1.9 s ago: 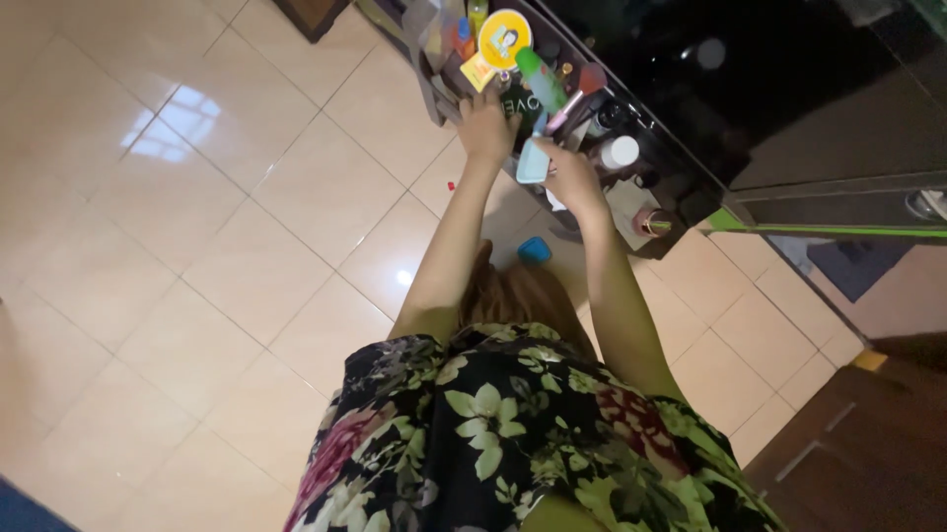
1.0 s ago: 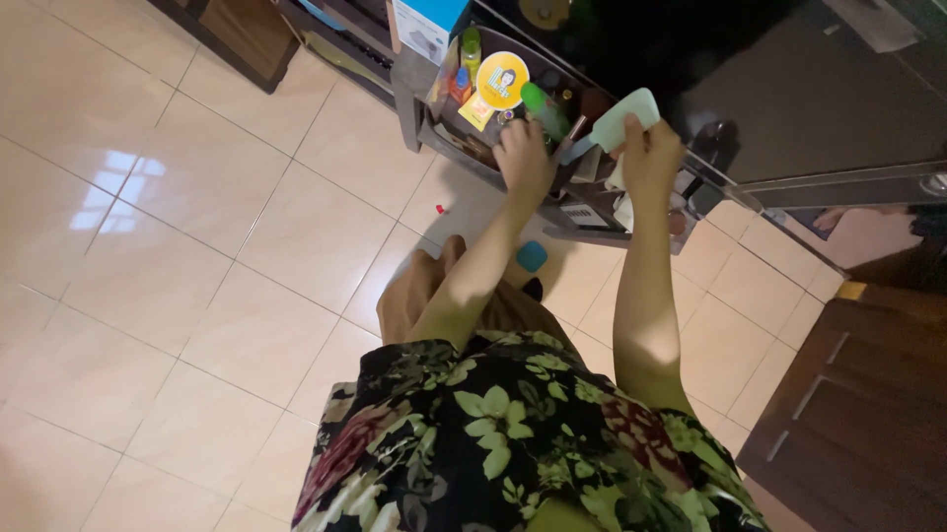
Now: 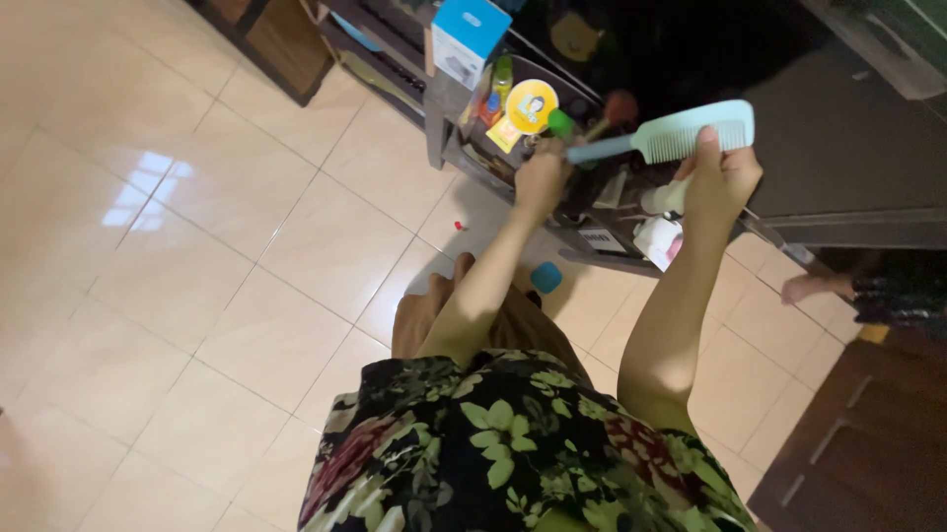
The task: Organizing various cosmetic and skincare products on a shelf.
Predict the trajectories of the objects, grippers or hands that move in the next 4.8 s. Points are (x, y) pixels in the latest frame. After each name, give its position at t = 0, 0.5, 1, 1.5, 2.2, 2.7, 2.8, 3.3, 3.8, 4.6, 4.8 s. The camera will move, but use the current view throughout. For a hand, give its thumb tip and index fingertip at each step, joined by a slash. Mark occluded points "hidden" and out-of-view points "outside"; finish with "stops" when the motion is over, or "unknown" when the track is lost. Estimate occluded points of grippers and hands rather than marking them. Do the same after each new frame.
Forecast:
light blue comb: (663, 137) (497, 139) (441, 109) (452, 103) (467, 101) stops
pink-handled makeup brush: (596, 127) (343, 212) (298, 173) (353, 147) (457, 90) (458, 94) (454, 96) (418, 103) stops
white printed card with packet: hidden hidden hidden hidden hidden hidden hidden hidden hidden (463, 232) (563, 257)
crumpled white tissue: (669, 197) (542, 179) (495, 164) hidden hidden hidden hidden hidden hidden (531, 275) (584, 301)
left hand: (570, 160)/(565, 148) (396, 143)/(444, 143) (441, 129)/(439, 114) (429, 134)/(431, 133) (505, 92)/(497, 100) (513, 115)/(499, 111) (508, 112)/(500, 111) (455, 116)/(453, 111) (449, 181)/(459, 174) (488, 189)/(494, 158) (545, 211)/(549, 188)
right hand: (709, 126)/(698, 132) (533, 113)/(527, 118) (450, 128)/(462, 109) (472, 157)/(485, 141) (519, 143)/(527, 139) (510, 136)/(529, 133) (510, 137)/(530, 135) (483, 156)/(482, 143) (463, 193)/(461, 190) (523, 230)/(528, 212) (588, 251)/(591, 236)

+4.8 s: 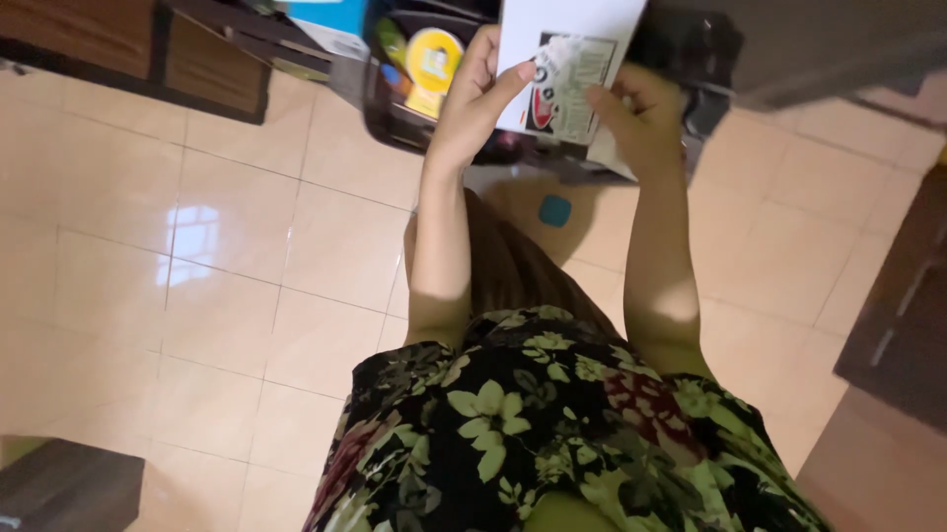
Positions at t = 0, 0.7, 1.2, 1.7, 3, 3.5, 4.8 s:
white printed card with packet: (567, 66) (683, 99) (689, 88) (705, 119) stops
bottle with bright green cap: (517, 39) (517, 39) (517, 39) (517, 39) (463, 20) (406, 57) (399, 63)
small orange bottle with blue cap: (394, 80) (394, 80) (394, 80) (394, 80) hidden hidden (454, 62)
crumpled white tissue: (607, 149) (623, 147) (630, 147) (560, 130) hidden hidden hidden
left hand: (531, 65)/(525, 41) (657, 134)/(646, 118) (625, 135)/(608, 123) (533, 89)/(511, 84) (482, 75)/(454, 2) (436, 79)/(409, 48) (418, 86)/(392, 53)
right hand: (591, 93)/(588, 77) (657, 122)/(657, 116) (642, 109)/(634, 117) (543, 85)/(541, 88) (473, 34)/outside (415, 72)/(406, 32) (474, 65)/(491, 62)

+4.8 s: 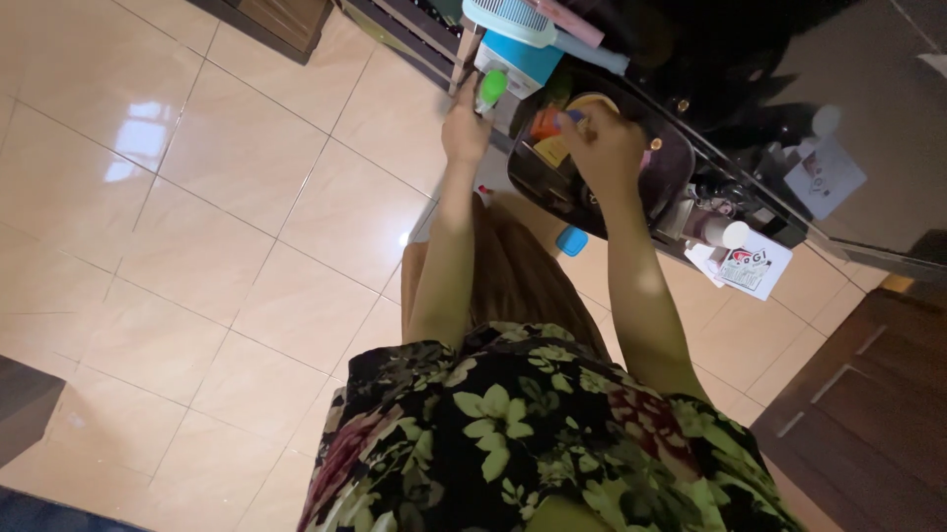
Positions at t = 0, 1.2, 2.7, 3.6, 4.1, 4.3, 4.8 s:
bottle with bright green cap: (488, 92) (476, 27) stops
small orange bottle with blue cap: (553, 121) (493, 46) stops
small olive-green bottle: hidden (563, 95) (771, 182) (655, 151) (623, 107) stops
round jar with yellow lid: (592, 115) (592, 115) (592, 115) (592, 115) (592, 115) (592, 115) (519, 89)
black jar with OVER lettering: (629, 157) (629, 157) (629, 157) (629, 157) (629, 157) (603, 144) (559, 122)
crumpled white tissue: hidden hidden hidden hidden (743, 145) (639, 138) hidden
left hand: (489, 107)/(474, 68) (493, 138)/(478, 131) (740, 222)/(752, 170) (648, 201)/(656, 160) (657, 178)/(666, 149) (575, 137)/(573, 106) (502, 111)/(495, 87)
right hand: (560, 116)/(576, 118) (554, 86)/(575, 77) (794, 194)/(827, 185) (662, 162)/(675, 140) (724, 121)/(729, 111) (612, 131)/(622, 108) (527, 134)/(577, 112)

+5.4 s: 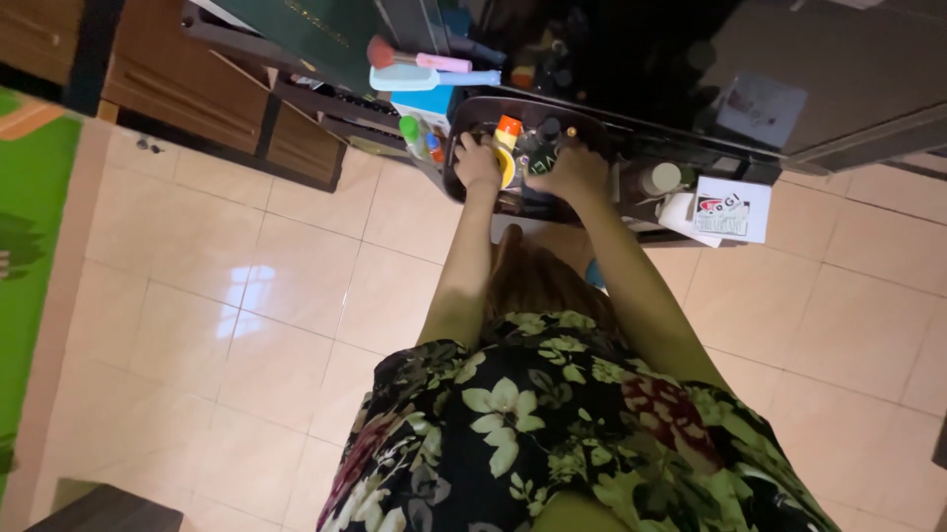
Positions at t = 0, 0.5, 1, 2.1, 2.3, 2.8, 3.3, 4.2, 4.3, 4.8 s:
round jar with yellow lid: (496, 167) (496, 105) (567, 105) (659, 164) (659, 163) (667, 161) (671, 159) (632, 215) stops
black jar with OVER lettering: (545, 160) (531, 106) (596, 85) (683, 149) (678, 151) (686, 149) (689, 147) (646, 212) (638, 224) (638, 224)
left hand: (492, 156)/(486, 136) (495, 93)/(467, 94) (523, 79)/(541, 80) (641, 146)/(615, 149) (636, 172)/(630, 150) (642, 153)/(610, 155) (643, 153)/(603, 155) (596, 147)/(558, 139) (551, 150)/(525, 143) (482, 198)/(474, 186)
right hand: (523, 169)/(567, 148) (513, 135)/(547, 88) (584, 85)/(603, 55) (668, 144)/(657, 156) (661, 147)/(654, 158) (661, 146)/(655, 155) (668, 140)/(660, 153) (619, 118)/(617, 118) (569, 134)/(568, 134) (506, 192)/(509, 186)

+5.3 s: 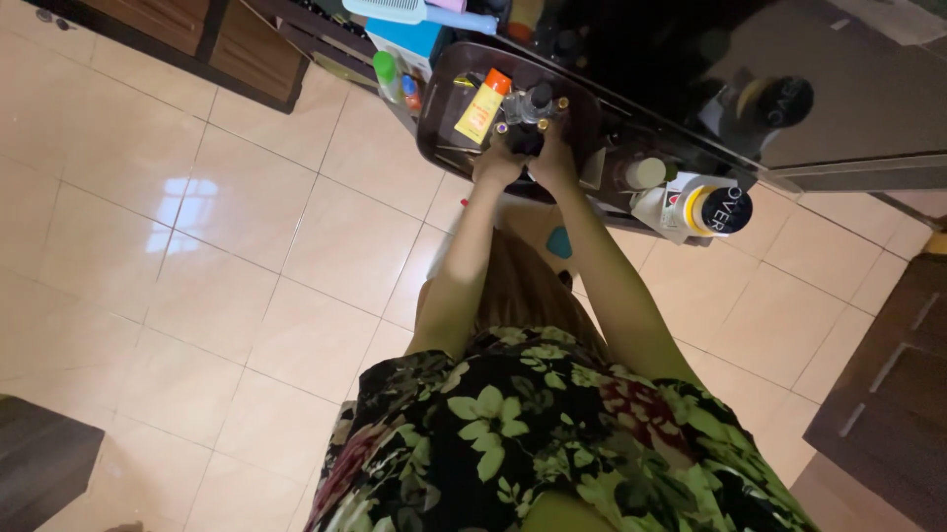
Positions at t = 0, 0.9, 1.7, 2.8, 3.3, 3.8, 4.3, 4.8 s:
plain dark round compact: (524, 140) (557, 130) (671, 145) (639, 151) (643, 154) (629, 162) (638, 240) (638, 240)
left hand: (532, 157)/(496, 124) (539, 129)/(520, 127) (645, 140)/(630, 146) (623, 143)/(596, 141) (628, 143)/(599, 146) (615, 147)/(579, 143) (473, 154)/(453, 129) (419, 159)/(412, 147)
right hand: (526, 155)/(545, 115) (582, 115)/(599, 96) (688, 129)/(686, 128) (658, 127)/(662, 131) (662, 124)/(670, 126) (637, 116)/(647, 115) (486, 149)/(491, 133) (449, 185)/(448, 166)

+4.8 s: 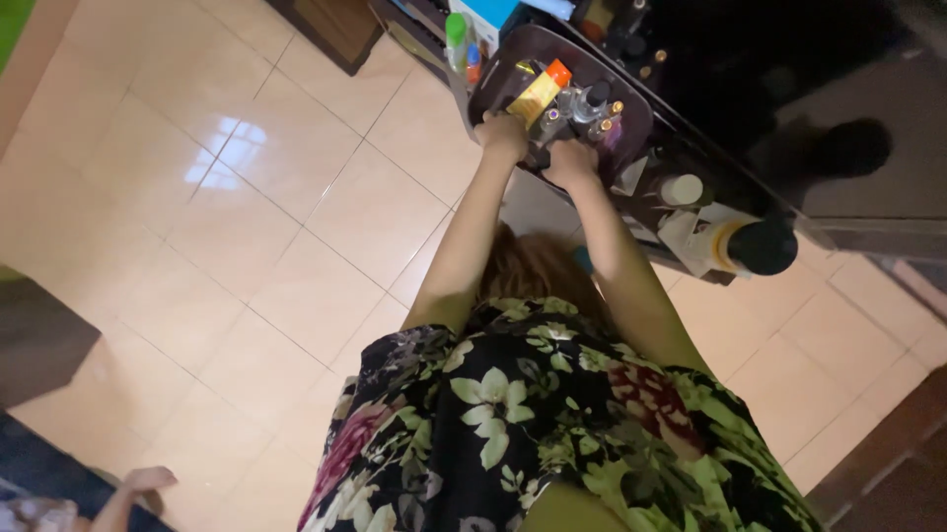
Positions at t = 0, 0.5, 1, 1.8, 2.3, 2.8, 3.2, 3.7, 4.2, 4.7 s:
pink lip gloss tube: hidden (545, 156) (565, 120) (742, 133) (694, 147) (647, 147) (643, 148) (636, 143) (663, 167) (764, 185)
brown lipstick tube: hidden hidden (542, 134) (696, 153) (662, 165) (620, 164) (615, 164) (607, 158) (630, 169) (669, 174)
black cosmetic tube: hidden hidden (577, 149) (740, 180) (733, 189) (672, 173) (672, 169) hidden hidden hidden
crumpled white tissue: hidden hidden hidden (762, 183) (765, 191) (700, 193) (662, 195) (658, 187) (663, 199) (755, 222)
left hand: (522, 140)/(517, 128) (530, 148)/(520, 125) (529, 146)/(515, 125) (704, 188)/(725, 143) (686, 191)/(686, 157) (635, 191)/(637, 163) (631, 192)/(634, 163) (623, 184)/(629, 152) (640, 200)/(652, 168) (664, 189)/(658, 154)
right hand: (544, 173)/(547, 155) (550, 179)/(560, 158) (560, 158)/(563, 146) (718, 176)/(724, 160) (727, 177)/(739, 181) (658, 179)/(677, 167) (658, 173)/(677, 162) (651, 176)/(669, 166) (658, 164)/(665, 165) (781, 191)/(795, 188)

